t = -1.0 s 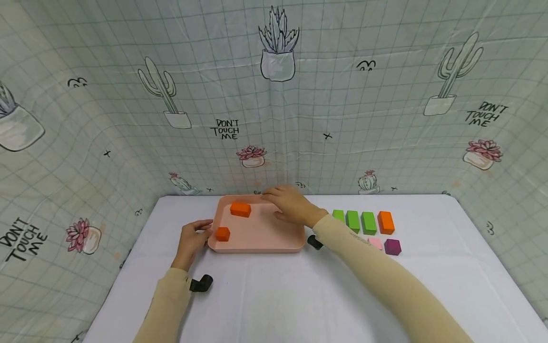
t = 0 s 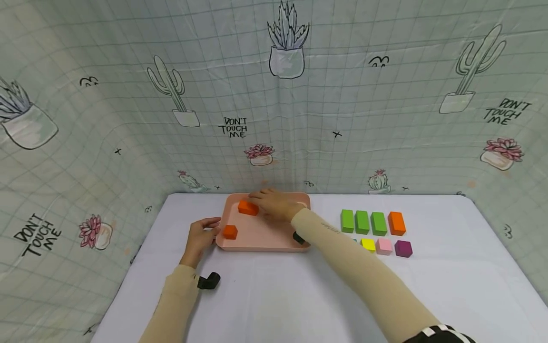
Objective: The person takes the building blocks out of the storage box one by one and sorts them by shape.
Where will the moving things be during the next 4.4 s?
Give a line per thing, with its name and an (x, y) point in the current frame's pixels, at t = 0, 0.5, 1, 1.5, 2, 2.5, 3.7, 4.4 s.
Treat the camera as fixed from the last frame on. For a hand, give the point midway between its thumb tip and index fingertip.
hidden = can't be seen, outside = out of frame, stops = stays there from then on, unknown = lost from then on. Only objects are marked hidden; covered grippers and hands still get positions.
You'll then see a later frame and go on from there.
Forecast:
orange rectangular block: (248, 208) (248, 208) (247, 209) (257, 213) (270, 213) (288, 205) (360, 204) (411, 214)
right hand: (257, 206) (252, 203) (248, 207) (260, 212) (271, 212) (286, 206) (359, 205) (410, 214)

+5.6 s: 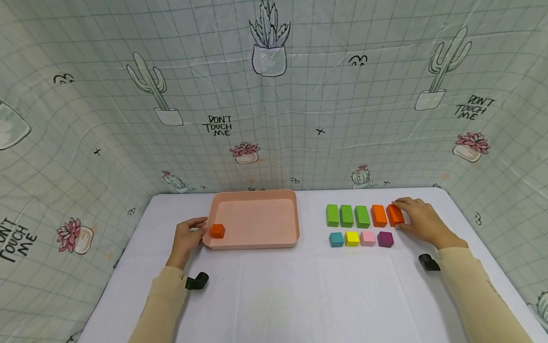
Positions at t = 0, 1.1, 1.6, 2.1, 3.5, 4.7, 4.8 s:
right hand: (393, 214) (315, 212) (291, 221) (265, 222) (228, 226) (223, 230) (223, 230)

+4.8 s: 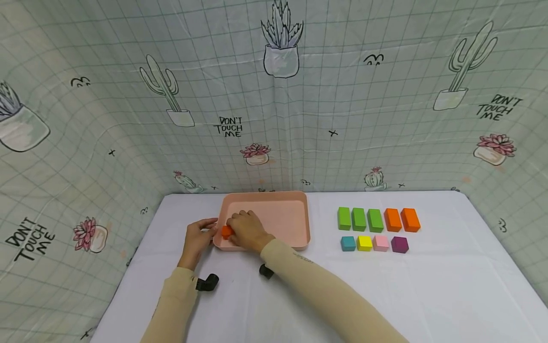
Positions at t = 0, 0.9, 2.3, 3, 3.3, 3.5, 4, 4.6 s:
small orange cube: (227, 232) (259, 222) (347, 215) (403, 230) (418, 235) (424, 238) (420, 244) (419, 244)
right hand: (233, 231) (264, 221) (349, 215) (406, 230) (421, 235) (426, 239) (420, 244) (421, 245)

